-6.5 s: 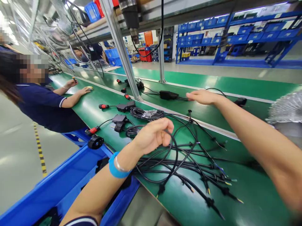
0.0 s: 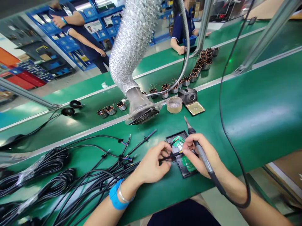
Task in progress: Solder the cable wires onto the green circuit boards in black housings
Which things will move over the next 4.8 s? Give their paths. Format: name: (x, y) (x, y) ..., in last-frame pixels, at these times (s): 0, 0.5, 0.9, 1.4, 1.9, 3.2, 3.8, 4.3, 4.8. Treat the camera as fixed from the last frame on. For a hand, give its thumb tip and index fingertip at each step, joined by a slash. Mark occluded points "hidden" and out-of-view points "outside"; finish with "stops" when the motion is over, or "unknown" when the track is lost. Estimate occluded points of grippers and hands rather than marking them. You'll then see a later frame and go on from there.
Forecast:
soldering iron: (201, 154) (196, 155) (194, 156) (191, 154) (199, 161) (195, 177) (199, 177) (187, 152) (190, 156)
black housing with green circuit board: (178, 143) (178, 143) (159, 128) (168, 134) (170, 138) (170, 138) (170, 138) (168, 139) (172, 144)
black cable with stripped wires: (166, 159) (166, 156) (166, 157) (169, 154) (171, 159) (168, 163) (169, 170) (167, 163) (166, 157)
black cable with stripped wires: hidden hidden (145, 128) (149, 138) (153, 148) (153, 148) (153, 148) (157, 144) (153, 140)
left hand: (167, 160)/(170, 151) (164, 146)/(163, 143) (148, 141)/(151, 137) (165, 143)/(169, 143) (177, 161)/(176, 160) (169, 164)/(172, 164) (177, 173)/(174, 176) (154, 149)/(156, 151) (150, 145)/(152, 147)
right hand: (185, 150)/(186, 143) (185, 148)/(183, 143) (185, 148)/(182, 144) (181, 146)/(179, 141) (181, 156)/(182, 146) (177, 168)/(184, 164) (180, 175)/(184, 165) (180, 151)/(176, 144) (180, 151)/(178, 149)

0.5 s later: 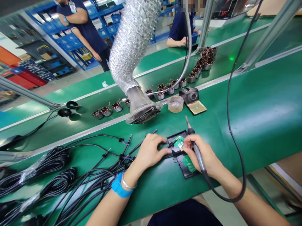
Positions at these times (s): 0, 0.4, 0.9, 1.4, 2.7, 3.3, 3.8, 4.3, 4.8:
soldering iron: (198, 155) (196, 156) (193, 154) (202, 161) (197, 178) (202, 178) (189, 152) (192, 156) (192, 154)
black housing with green circuit board: (178, 143) (160, 127) (169, 134) (172, 138) (172, 138) (172, 138) (170, 138) (173, 144) (174, 140)
black cable with stripped wires: (168, 156) (168, 157) (171, 154) (172, 159) (169, 163) (170, 170) (169, 163) (168, 157) (166, 152)
black cable with stripped wires: hidden (146, 128) (150, 137) (154, 147) (154, 147) (154, 147) (158, 143) (154, 140) (154, 131)
left hand: (165, 146)/(164, 143) (150, 141)/(152, 137) (166, 142)/(170, 143) (179, 161)/(178, 160) (171, 164)/(173, 164) (179, 173)/(175, 176) (155, 148)/(158, 150) (152, 144)/(153, 146) (172, 153)/(172, 152)
right hand: (187, 148)/(185, 142) (187, 148)/(183, 143) (183, 146)/(181, 141) (183, 156)/(183, 146) (178, 168)/(186, 164) (182, 176)/(186, 166) (181, 151)/(177, 143) (181, 151)/(179, 149) (177, 150)/(177, 143)

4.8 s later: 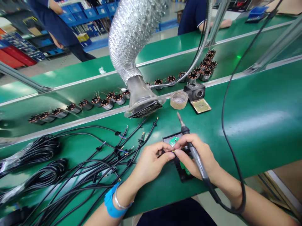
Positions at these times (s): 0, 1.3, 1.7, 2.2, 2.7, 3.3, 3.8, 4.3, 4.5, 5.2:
soldering iron: (196, 157) (232, 188) (229, 189) (225, 185) (225, 187) (228, 198) (221, 205) (231, 195) stops
black cable with stripped wires: (168, 151) (137, 182) (137, 181) (138, 179) stops
left hand: (173, 154)/(173, 152) (176, 164)/(179, 163) (174, 165)/(177, 164) stops
right hand: (180, 151)/(181, 144) (214, 178)/(205, 163) (214, 186)/(204, 175) (210, 181)/(199, 172) (209, 180)/(197, 172) (211, 185)/(198, 180) (208, 189)/(195, 185) (217, 189)/(206, 182) (212, 186)/(201, 179) (211, 187)/(201, 180)

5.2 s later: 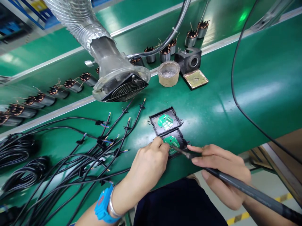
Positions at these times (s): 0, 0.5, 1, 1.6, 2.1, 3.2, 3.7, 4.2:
soldering iron: (227, 179) (229, 180) (229, 179) (228, 178) (227, 182) (227, 175) (229, 167) (231, 141)
left hand: (165, 149)/(166, 148) (165, 149)/(167, 148) (165, 149)/(166, 149) (165, 149)/(167, 150) (164, 151)/(166, 151) (167, 151)/(167, 151) (169, 153)/(168, 155) (168, 153)/(168, 154)
right hand: (206, 171)/(194, 165) (203, 171)/(196, 167) (202, 169)/(193, 164) (202, 169)/(193, 165) (202, 169)/(193, 170) (201, 164)/(194, 150) (201, 158)/(201, 143) (210, 147)/(204, 155)

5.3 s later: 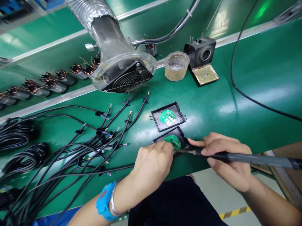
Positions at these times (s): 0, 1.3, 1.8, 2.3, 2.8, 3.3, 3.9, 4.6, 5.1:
soldering iron: (234, 157) (232, 138) (232, 139) (231, 137) (228, 132) (228, 131) (232, 134) (219, 143) (196, 152)
black cable with stripped wires: (129, 166) (130, 165) (130, 165) (130, 165) (130, 165) (130, 165) (130, 164) (128, 167) (136, 185)
left hand: (168, 151)/(168, 154) (169, 150)/(169, 152) (169, 150)/(169, 153) (169, 150)/(168, 152) (169, 149)/(169, 153) (169, 149)/(169, 153) (169, 150)/(169, 153) (169, 149)/(169, 153) (144, 116)/(143, 109)
right hand: (210, 160)/(204, 157) (207, 147)/(199, 150) (209, 145)/(198, 154) (209, 145)/(198, 156) (204, 143)/(199, 151) (207, 142)/(199, 150) (205, 144)/(202, 153) (195, 132)/(192, 124) (184, 140)/(177, 134)

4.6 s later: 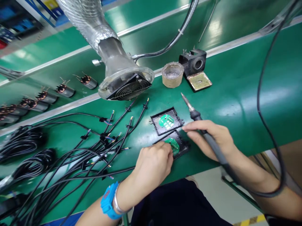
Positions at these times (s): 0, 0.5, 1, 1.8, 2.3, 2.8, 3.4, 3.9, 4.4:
soldering iron: (212, 144) (193, 153) (206, 144) hidden hidden (182, 152) (185, 156) (197, 152) (196, 135)
black housing with green circuit board: (166, 121) (166, 121) (166, 121) (166, 121) (166, 121) (166, 121) (166, 121) (166, 121) (170, 130)
black cable with stripped wires: (130, 168) (138, 182) stops
black cable with stripped wires: (143, 110) (140, 113) (158, 141) (158, 154) (152, 155) (144, 157) (144, 144) (154, 141) (161, 131)
left hand: (169, 152)/(169, 156) (145, 121)/(144, 115) (157, 145)/(162, 139) (163, 142)/(166, 138) unknown
right hand: (191, 135)/(188, 128) (182, 142)/(174, 137) (178, 136)/(185, 123) unknown

